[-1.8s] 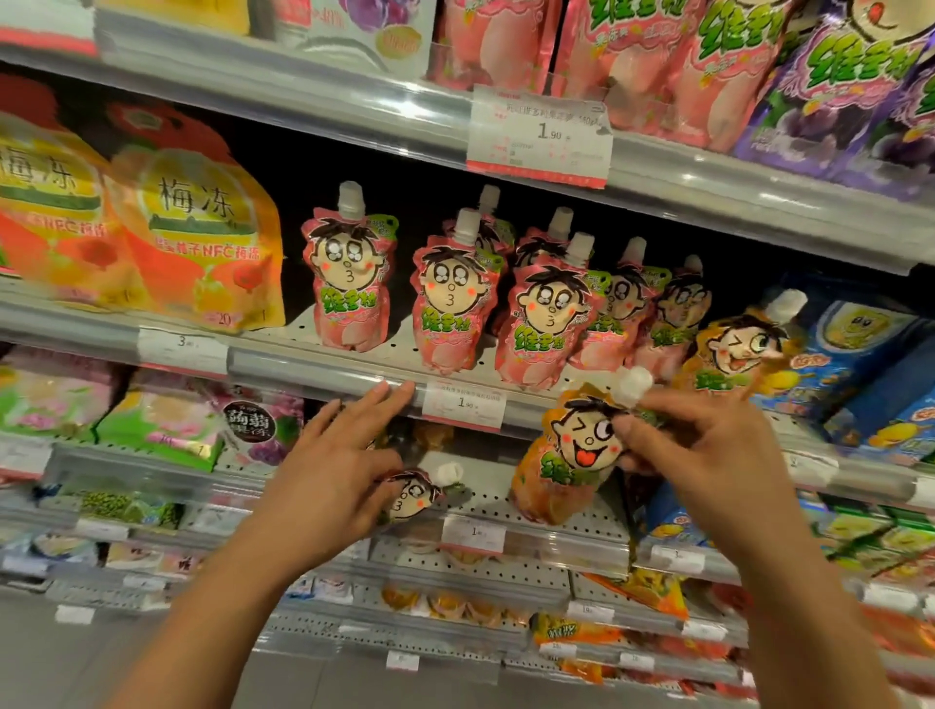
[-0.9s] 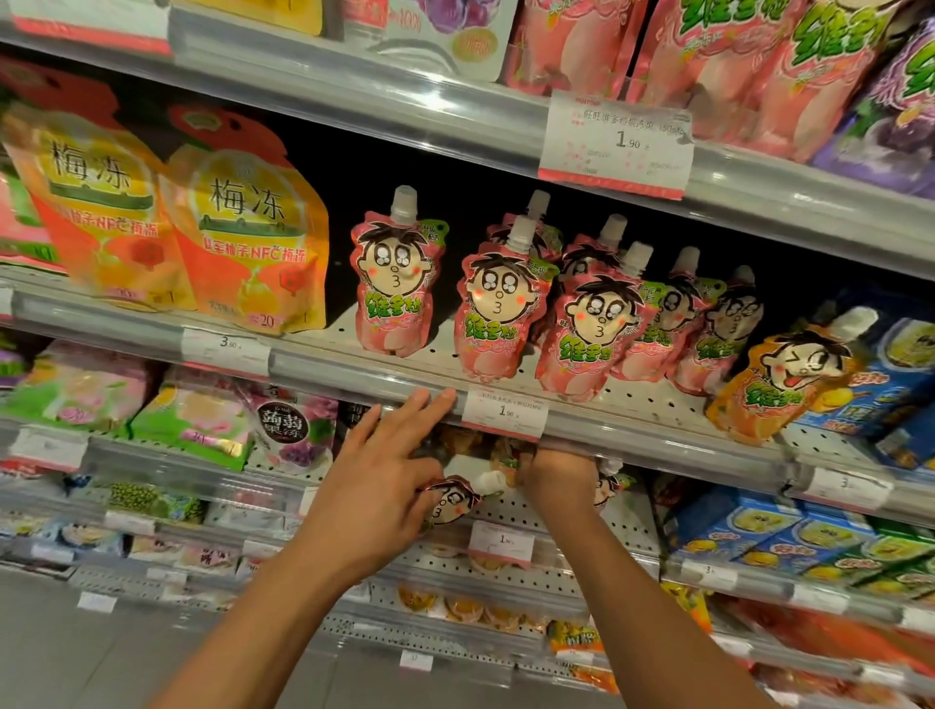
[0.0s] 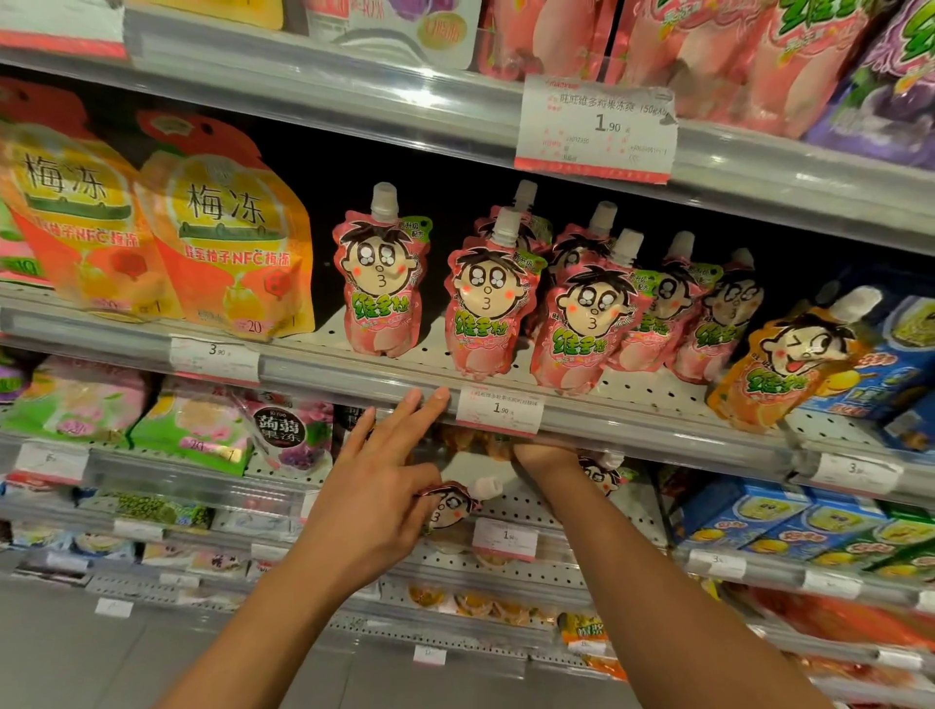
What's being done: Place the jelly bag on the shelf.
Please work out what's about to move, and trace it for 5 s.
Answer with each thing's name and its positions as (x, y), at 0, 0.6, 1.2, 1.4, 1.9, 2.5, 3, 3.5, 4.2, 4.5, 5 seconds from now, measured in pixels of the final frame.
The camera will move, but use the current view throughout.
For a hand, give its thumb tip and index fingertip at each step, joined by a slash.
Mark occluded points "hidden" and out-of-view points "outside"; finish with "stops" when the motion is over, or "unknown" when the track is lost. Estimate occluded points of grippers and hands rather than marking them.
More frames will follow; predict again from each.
pink jelly pouch: (446, 507) (469, 504) (623, 474) (716, 390) (659, 351) stops
orange jelly pouch: (785, 370) (785, 370) (785, 370) (785, 370) (785, 370) (785, 370) (780, 378) (750, 445) (465, 470) (448, 458) (457, 454)
left hand: (440, 506)/(434, 514) (468, 497)/(461, 497) (530, 477)/(536, 443) (511, 479)/(529, 428) (507, 487)/(530, 426) (508, 485)/(524, 438) (509, 489)/(515, 477) (505, 489)/(516, 481) (393, 450)/(412, 439) (393, 455)/(414, 447) (365, 462)/(352, 414)

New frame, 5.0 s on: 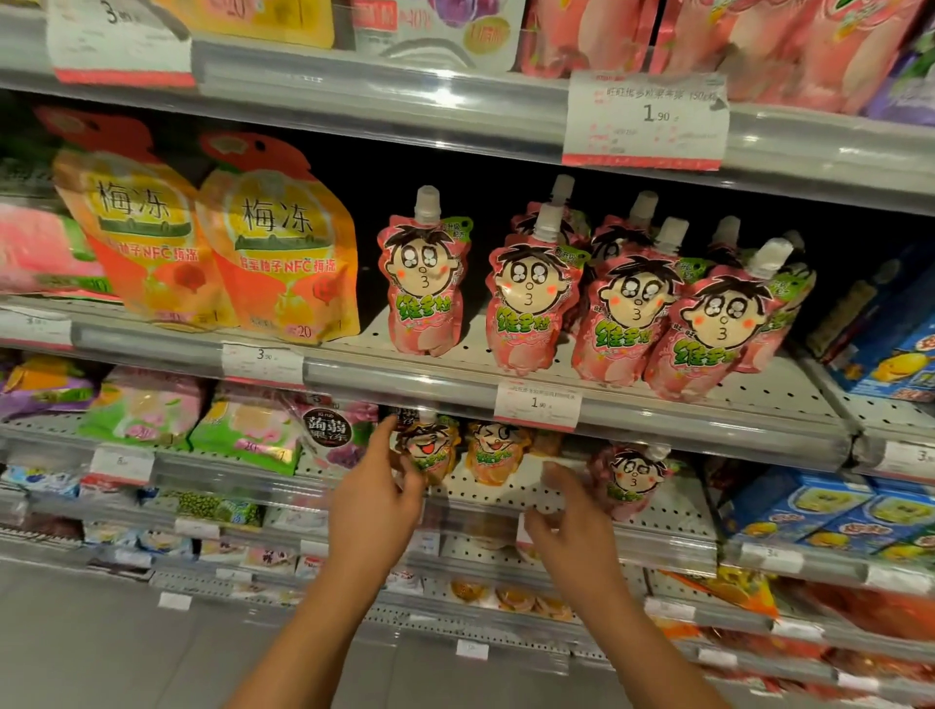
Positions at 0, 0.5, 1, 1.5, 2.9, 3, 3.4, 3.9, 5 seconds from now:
orange jelly pouch: (425, 447) (439, 490) (542, 540) (559, 470) (567, 465) stops
pink jelly pouch: (628, 479) (628, 479) (628, 479) (628, 479) (634, 490) (638, 499) (636, 523) (609, 514) (788, 353)
left hand: (411, 460)/(397, 414) (427, 477)/(429, 466) (507, 509)/(511, 472) (474, 488)/(451, 406) (485, 482)/(460, 407) (480, 481)/(460, 404) (481, 474)/(460, 410) (622, 529)/(609, 461) (769, 344)/(784, 311)
right hand: (526, 510)/(539, 465) (543, 536)/(538, 518) (564, 522)/(567, 525) (584, 463)/(588, 473) (644, 497)/(654, 469) (654, 500)/(662, 480) (658, 515)/(656, 504) (638, 486)/(633, 467) (866, 315)/(847, 283)

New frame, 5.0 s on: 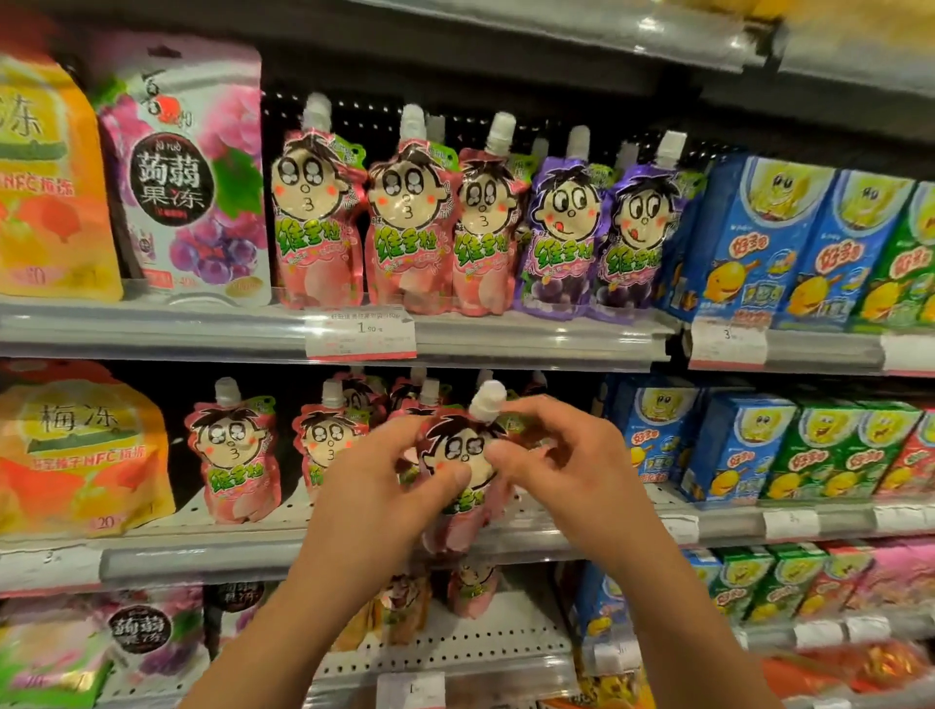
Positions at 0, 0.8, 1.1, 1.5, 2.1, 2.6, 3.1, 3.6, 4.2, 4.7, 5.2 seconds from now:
pink jelly pouch: (462, 477) (772, 443) (815, 443) (828, 321) (686, 262) (690, 221) (654, 237) (638, 233) (669, 259) stops
purple jelly pouch: (637, 241) (637, 241) (631, 256) (635, 224) (487, 418) stops
purple jelly pouch: (562, 238) (562, 238) (562, 238) (562, 238) (562, 238) (562, 238) (562, 238) (562, 238) (562, 238) (577, 235) (626, 195)
left hand: (465, 469)/(463, 446) (642, 179)/(644, 93) (686, 193)/(683, 103) (709, 128)/(703, 103) (515, 363)/(512, 346) (511, 363)/(504, 346) (513, 369)/(507, 349) (519, 368)/(506, 350) (509, 378)/(505, 358) (525, 369)/(510, 350) (519, 365)/(510, 343)
right hand: (489, 445)/(491, 423) (754, 404)/(776, 418) (795, 405)/(809, 412) (837, 284)/(828, 292) (690, 215)/(695, 210) (732, 176)/(740, 169) (701, 192)/(696, 189) (660, 179)/(674, 120) (585, 190)/(599, 119) (637, 160)/(630, 132) (695, 117)/(714, 74)

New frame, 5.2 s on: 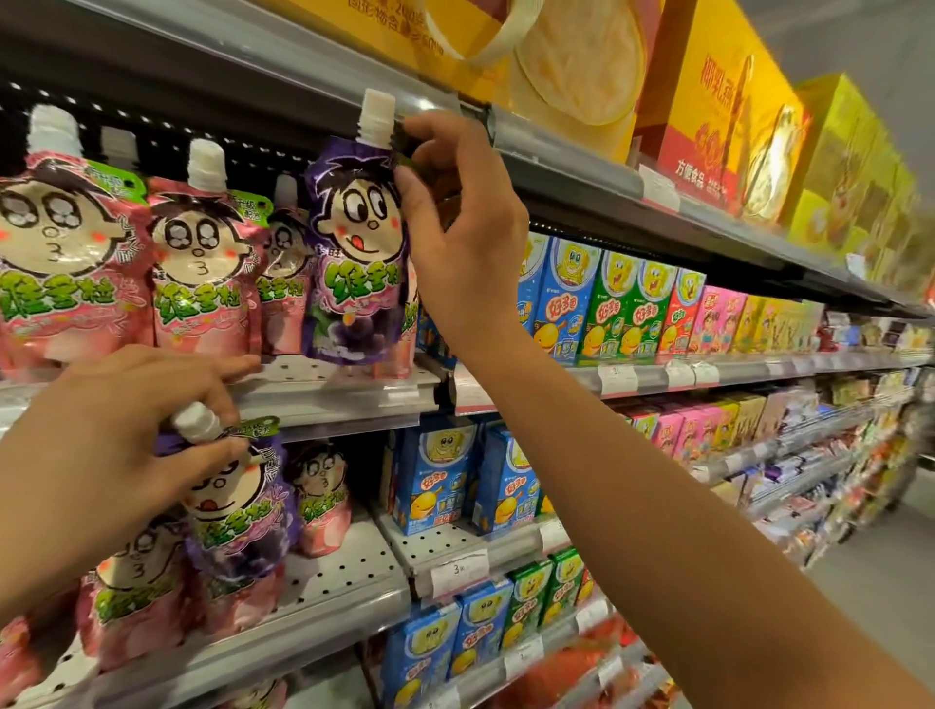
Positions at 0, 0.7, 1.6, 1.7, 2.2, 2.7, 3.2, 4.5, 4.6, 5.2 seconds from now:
purple jelly pouch: (234, 512) (385, 685) (391, 648) (370, 651) (361, 636) (379, 640) outside outside outside outside
purple jelly pouch: (358, 251) (438, 561) (379, 545) (357, 546) (312, 685) (332, 677) outside outside outside outside
left hand: (242, 453)/(229, 424) (383, 625)/(375, 587) (384, 567)/(373, 563) (363, 560)/(352, 557) (311, 594)/(336, 557) (340, 583)/(361, 577) outside/(252, 690) outside outside outside
right hand: (417, 181)/(427, 143) (461, 470)/(455, 468) (355, 694)/(421, 551) (333, 701)/(391, 556) (341, 649)/(371, 583) (361, 658)/(395, 592) (387, 689)/(402, 700) outside/(333, 696) outside/(324, 677) outside

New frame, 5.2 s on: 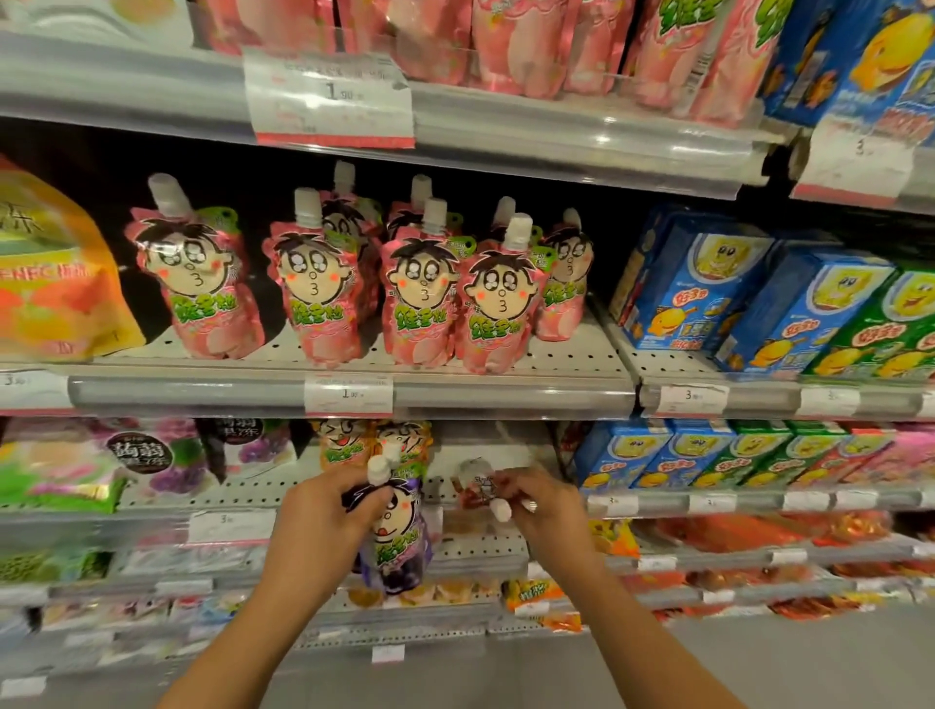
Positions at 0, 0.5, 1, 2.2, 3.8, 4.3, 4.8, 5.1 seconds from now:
purple jelly pouch: (409, 497) (420, 503) (404, 510) (431, 498) (486, 456) (477, 445) (469, 436) (459, 434)
purple jelly pouch: (392, 537) (405, 535) (396, 539) (418, 540) (393, 492) (381, 499) (388, 512) (391, 510)
pink jelly pouch: (476, 490) (510, 496) (499, 508) (583, 295) (575, 307) stops
left hand: (385, 490)/(388, 475) (399, 485)/(403, 480) (386, 488)/(386, 478) (416, 492)/(419, 490) (393, 471)/(392, 470) (380, 490)/(382, 481) (389, 510)/(392, 499) (394, 503)/(391, 493)
right hand: (515, 507)/(503, 493) (535, 486)/(547, 493) (521, 484)/(539, 493) (612, 273)/(619, 273) (521, 442)/(514, 446) unknown

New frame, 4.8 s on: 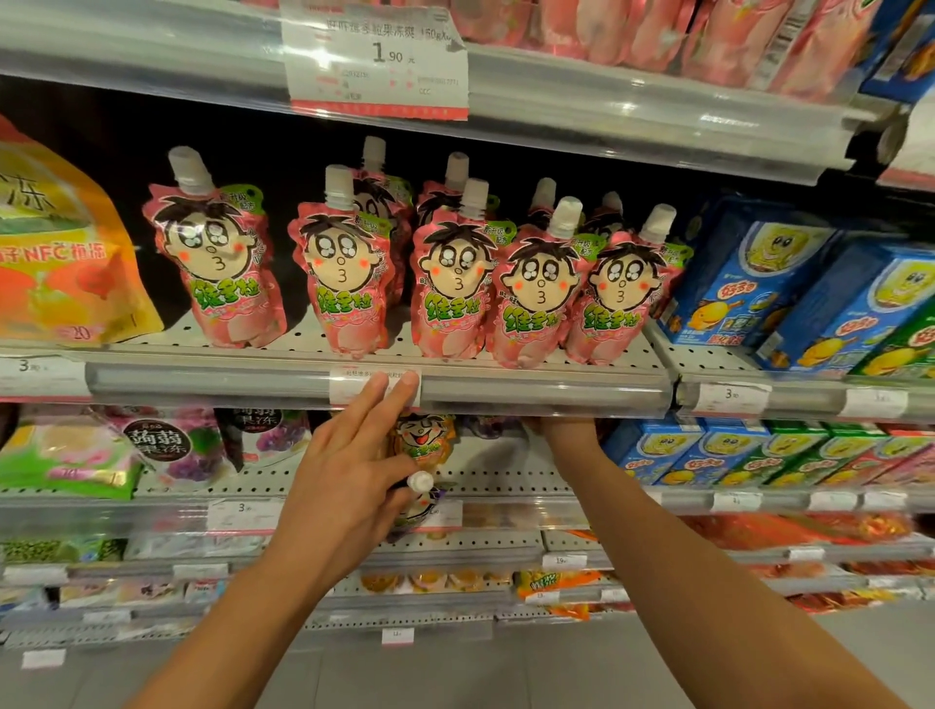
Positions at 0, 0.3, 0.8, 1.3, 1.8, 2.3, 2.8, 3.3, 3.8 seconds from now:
purple jelly pouch: (415, 507) (417, 505) (451, 520) (513, 451) (495, 444) stops
pink jelly pouch: (219, 263) (219, 263) (219, 263) (219, 263) (219, 263) (219, 263) (219, 263) (250, 270) (248, 270)
left hand: (415, 505)/(419, 494) (421, 498)/(418, 488) (455, 494)/(448, 478) (378, 452)/(383, 398) (372, 452)/(375, 388) (375, 455)/(379, 391) (232, 319)/(134, 262) (269, 290)/(201, 236) (271, 299)/(209, 243)
right hand: (521, 412)/(527, 404) (520, 463)/(508, 453) (474, 494)/(474, 495) (544, 443)/(540, 450) (519, 430)/(516, 421) (530, 463)/(518, 449) (515, 454)/(502, 411) (514, 450)/(497, 415) (366, 282)/(374, 217)

